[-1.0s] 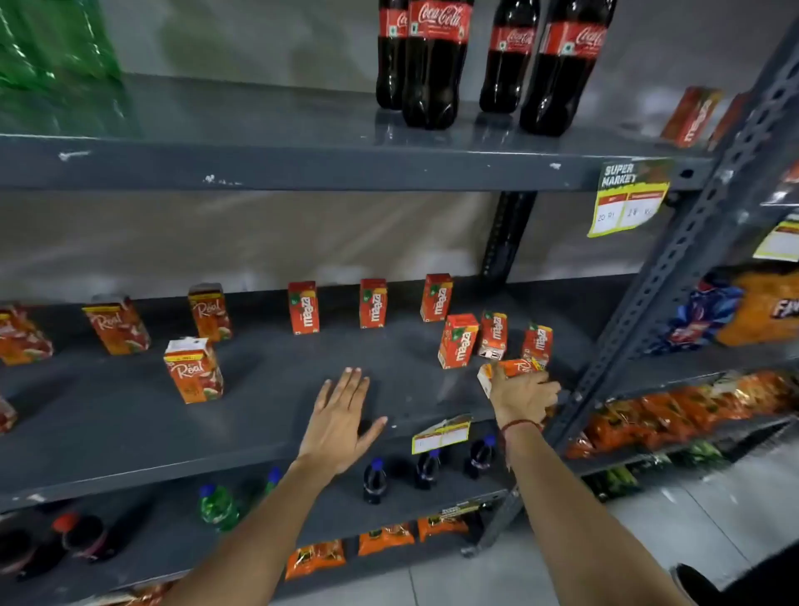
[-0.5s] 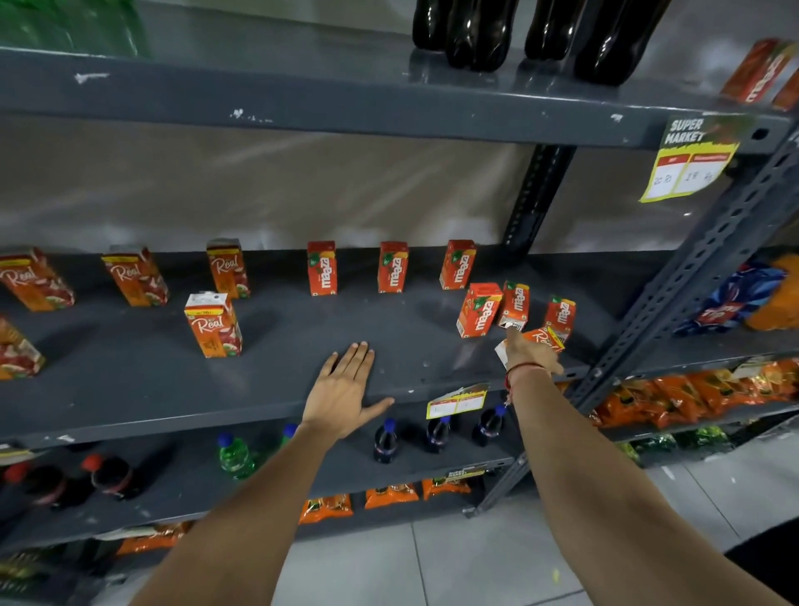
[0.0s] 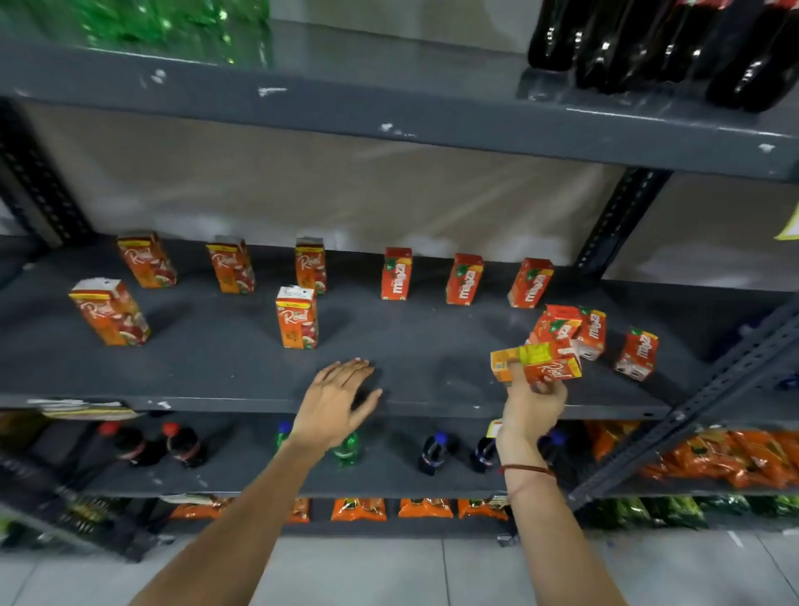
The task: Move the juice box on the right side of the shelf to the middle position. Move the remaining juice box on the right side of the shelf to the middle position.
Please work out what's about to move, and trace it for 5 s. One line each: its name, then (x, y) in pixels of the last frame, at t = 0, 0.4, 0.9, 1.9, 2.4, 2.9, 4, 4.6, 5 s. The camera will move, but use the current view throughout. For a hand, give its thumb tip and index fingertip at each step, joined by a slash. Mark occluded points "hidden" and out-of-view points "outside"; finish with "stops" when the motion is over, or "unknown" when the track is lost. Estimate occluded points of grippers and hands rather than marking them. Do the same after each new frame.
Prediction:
orange Real juice box: (536, 364) (302, 324) (223, 311) (216, 310) stops
red Maaza juice box: (638, 354) (638, 354) (638, 354) (638, 354) (642, 349) (611, 370) (495, 326) stops
red Maaza juice box: (591, 334) (591, 334) (591, 334) (591, 334) (591, 334) (591, 334) (591, 334) (604, 343) (599, 374)
left hand: (378, 390)/(367, 371) (217, 375)/(202, 366) (208, 393)/(186, 371) (452, 405)/(439, 361) (488, 409)/(468, 361) (487, 409)/(469, 359) (476, 412)/(451, 360) (476, 412)/(451, 358) (475, 408)/(449, 353)
right hand: (507, 365)/(530, 369) (269, 348)/(309, 329) (203, 328)/(245, 310) (548, 367)/(556, 368) (619, 359)/(638, 371) (570, 364)/(592, 365) (594, 339)/(608, 344) (600, 334)/(609, 357) (568, 371)/(593, 370)

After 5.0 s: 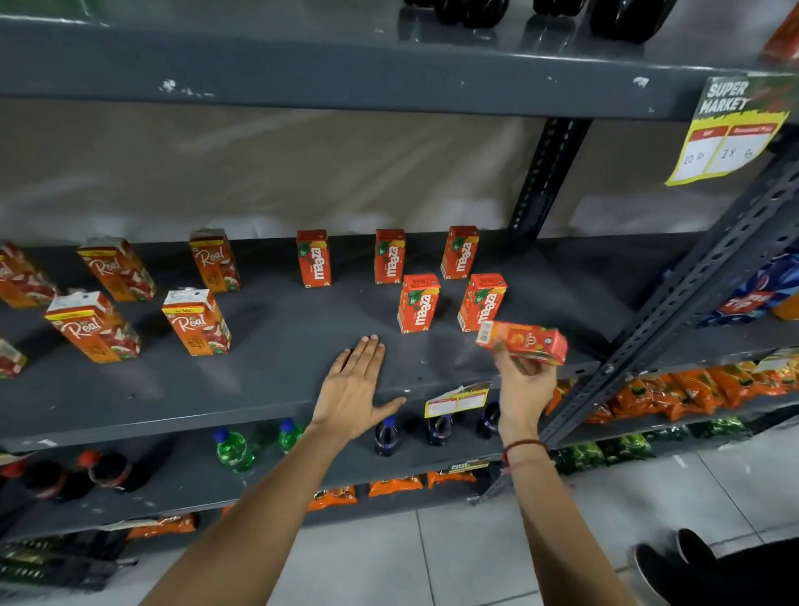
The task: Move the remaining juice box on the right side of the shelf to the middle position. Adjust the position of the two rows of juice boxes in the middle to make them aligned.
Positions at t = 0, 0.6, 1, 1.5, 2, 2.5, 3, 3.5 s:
red Maaza juice box: (418, 304) (418, 304) (418, 304) (417, 305) (405, 308) (403, 307) (395, 307) (395, 307)
red Maaza juice box: (522, 341) (324, 310) (323, 312) (320, 313) (314, 315) stops
left hand: (404, 392)/(375, 339) (317, 398)/(281, 361) (324, 365)/(289, 352) (344, 331)/(320, 336) (338, 335)/(311, 336) (328, 342)/(286, 326) (123, 362)/(54, 366) (132, 351)/(104, 358)
right hand: (492, 342)/(517, 338) (305, 324)/(337, 316) (371, 338)/(403, 333) (396, 324)/(424, 321) (382, 327)/(413, 322) (386, 335)/(420, 326) (192, 367)/(248, 335) (187, 346)/(228, 334)

